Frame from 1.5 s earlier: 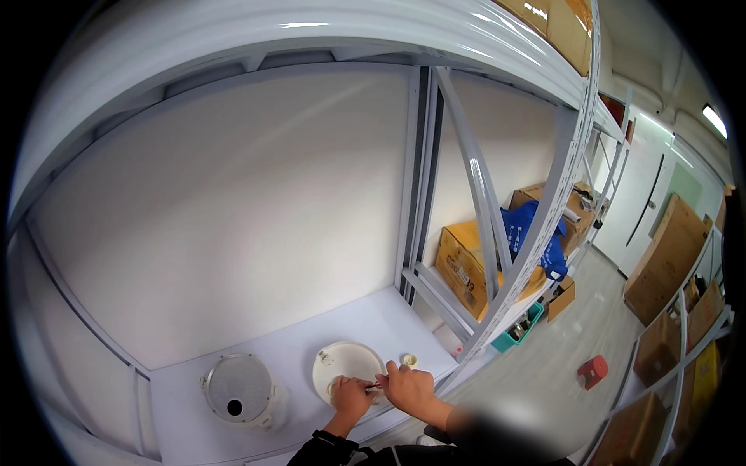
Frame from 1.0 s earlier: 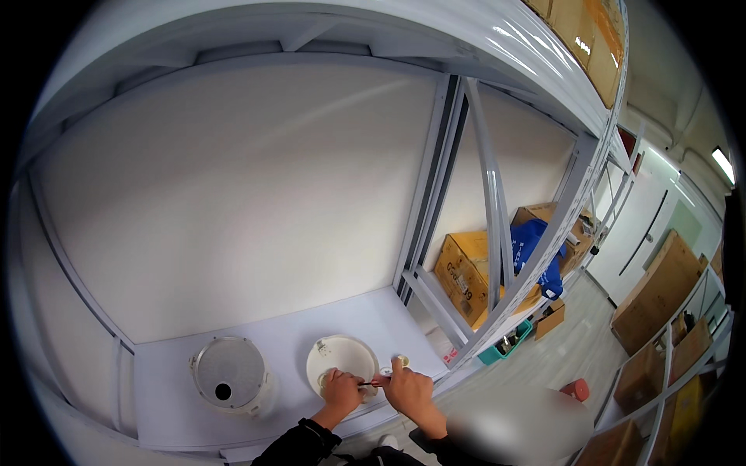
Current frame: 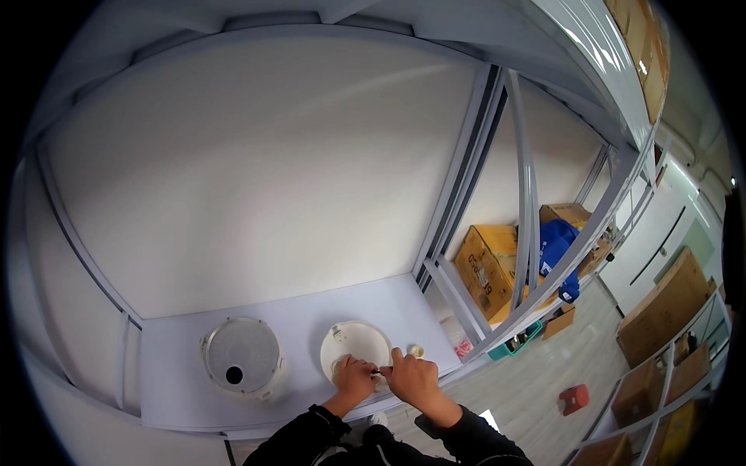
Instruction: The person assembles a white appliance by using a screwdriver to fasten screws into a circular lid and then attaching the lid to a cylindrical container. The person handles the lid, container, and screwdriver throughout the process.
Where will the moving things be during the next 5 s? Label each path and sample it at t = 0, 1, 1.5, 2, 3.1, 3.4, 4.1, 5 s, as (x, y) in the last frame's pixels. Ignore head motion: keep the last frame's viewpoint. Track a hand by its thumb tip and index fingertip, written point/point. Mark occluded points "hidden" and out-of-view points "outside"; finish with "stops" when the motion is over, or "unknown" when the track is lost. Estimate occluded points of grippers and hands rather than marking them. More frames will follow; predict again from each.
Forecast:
round white lid: (356, 354) (357, 355) (355, 354) (356, 353) (372, 362) (369, 361) (362, 362) (358, 364)
screwdriver with stars-and-stripes handle: (382, 372) (387, 373) (383, 376) (387, 373) (410, 359) (416, 359) (429, 355) (456, 347)
left hand: (377, 376)/(374, 372) (377, 378)/(375, 373) (377, 378)/(372, 374) (376, 376)/(373, 376) (343, 373)/(352, 364) (353, 373)/(349, 362) (326, 366)/(329, 356) (397, 364)/(397, 358)
right hand: (385, 372)/(398, 362) (386, 380)/(394, 366) (383, 377)/(392, 365) (382, 378)/(397, 374) (414, 363)/(425, 353) (421, 362)/(430, 354) (433, 359)/(444, 350) (463, 355)/(467, 341)

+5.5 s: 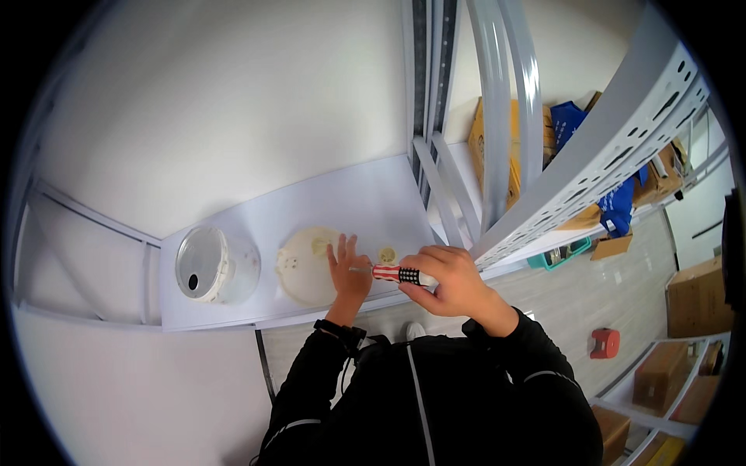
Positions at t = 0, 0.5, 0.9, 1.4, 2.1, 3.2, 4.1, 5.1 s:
screwdriver with stars-and-stripes handle: (390, 274) (382, 265) (362, 259) (356, 258) (353, 262) (348, 268) (341, 271) (341, 271)
left hand: (365, 263)/(366, 265) (335, 259)/(333, 256) (329, 270)/(328, 265) (337, 268)/(338, 264) (340, 275)/(341, 271) (348, 277)/(345, 272) (354, 276)/(352, 271) (354, 274)/(353, 270)
right hand: (404, 285)/(404, 266) (401, 274)/(401, 252) (376, 264)/(377, 245) (368, 263)/(373, 245) (364, 267)/(370, 250) (355, 274)/(359, 260) (345, 276)/(353, 262) (348, 276)/(353, 262)

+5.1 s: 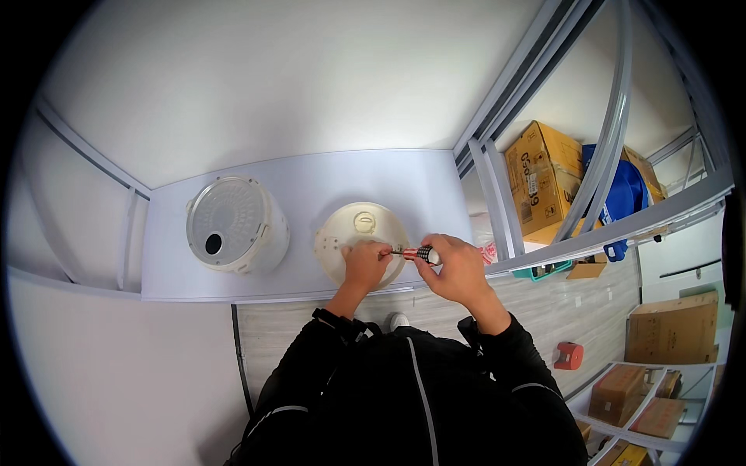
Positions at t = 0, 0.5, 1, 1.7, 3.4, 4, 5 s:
left hand: (391, 258)/(389, 253) (391, 255)/(389, 251) (392, 252)/(390, 249) (394, 248)/(390, 235) stops
right hand: (418, 260)/(427, 245) (418, 261)/(425, 246) (419, 261)/(424, 243) (412, 251)/(429, 236) (408, 256)/(422, 234) (417, 258)/(425, 233) (407, 257)/(415, 232)

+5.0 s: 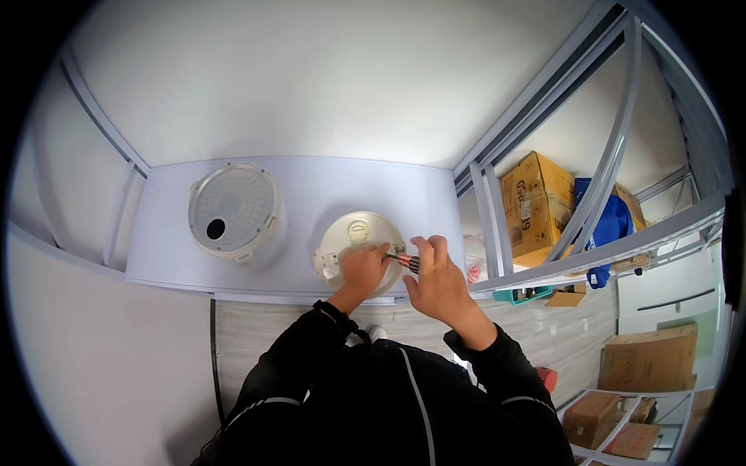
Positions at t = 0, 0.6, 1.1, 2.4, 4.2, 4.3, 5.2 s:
screwdriver with stars-and-stripes handle: (406, 261) (406, 267) (405, 271) (480, 265) (415, 238) (411, 237) (411, 246)
left hand: (390, 260)/(387, 246) (389, 263)/(386, 249) (389, 266)/(387, 251) (402, 261)/(401, 258) (373, 236)/(372, 231) (371, 236)/(370, 230) (381, 247)/(390, 231)
right hand: (408, 265)/(418, 241) (406, 274)/(419, 253) (404, 280)/(415, 267) (484, 283)/(497, 267) (426, 240)/(437, 234) (422, 240)/(434, 233) (417, 251)/(439, 238)

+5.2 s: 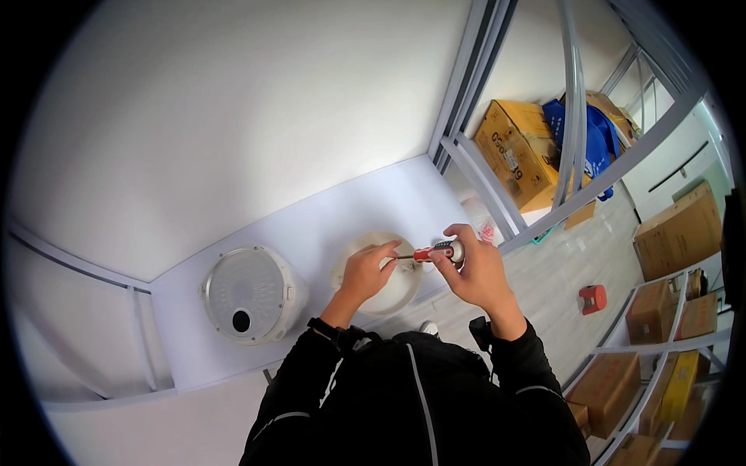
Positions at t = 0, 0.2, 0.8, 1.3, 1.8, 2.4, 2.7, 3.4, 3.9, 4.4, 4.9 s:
screwdriver with stars-and-stripes handle: (425, 254) (437, 255) (429, 257) (422, 257) (417, 258) (402, 259) (406, 256) (409, 261) stops
left hand: (396, 261)/(398, 243) (406, 263)/(409, 245) (410, 281)/(403, 254) (411, 286)/(405, 259) (411, 287)/(405, 259) stops
right hand: (433, 257)/(447, 235) (440, 259)/(454, 241) (433, 261)/(445, 244) (428, 260)/(441, 245) (425, 261)/(435, 244) (411, 254)/(419, 228) (419, 259)/(429, 233) (404, 265)/(419, 245) (404, 262)/(421, 246) (408, 263)/(420, 252) (408, 266)/(424, 258)

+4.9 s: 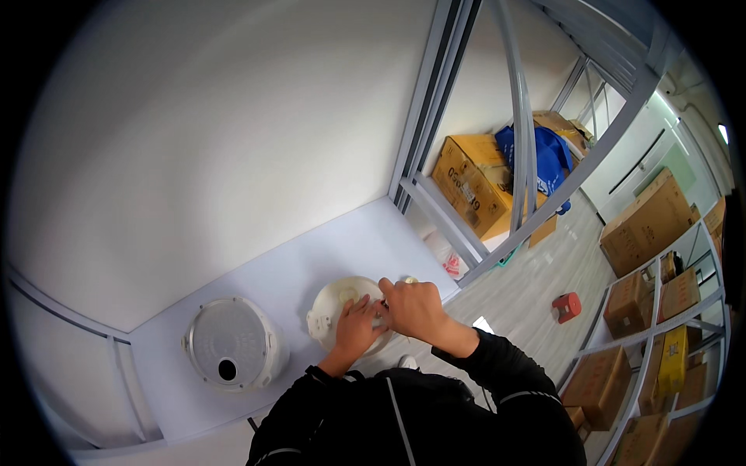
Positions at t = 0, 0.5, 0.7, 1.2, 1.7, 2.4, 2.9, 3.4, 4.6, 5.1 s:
round white lid: (350, 316) (343, 319) (326, 315) (328, 321) stops
screwdriver with stars-and-stripes handle: (384, 304) (402, 280) (401, 266) (377, 289) (380, 273) stops
small translucent sealing ring: hidden hidden (397, 300) hidden hidden (382, 288) (349, 300) (343, 309) (343, 311) hidden
left hand: (386, 326)/(379, 303) (375, 328)/(369, 303) (356, 332)/(357, 309) (350, 343)/(354, 329) (357, 332)/(353, 319) (347, 326)/(333, 318) (339, 320)/(331, 316) (337, 315)/(334, 316) (351, 321)/(335, 307) (350, 323)/(335, 308)
right hand: (380, 306)/(394, 296) (397, 285)/(405, 272) (399, 280)/(403, 262) (369, 317)/(372, 286) (393, 300)/(388, 283) (380, 293)/(380, 290) (346, 299)/(348, 299) (344, 303)/(347, 302) (350, 314)/(344, 306) (401, 286)/(391, 269)

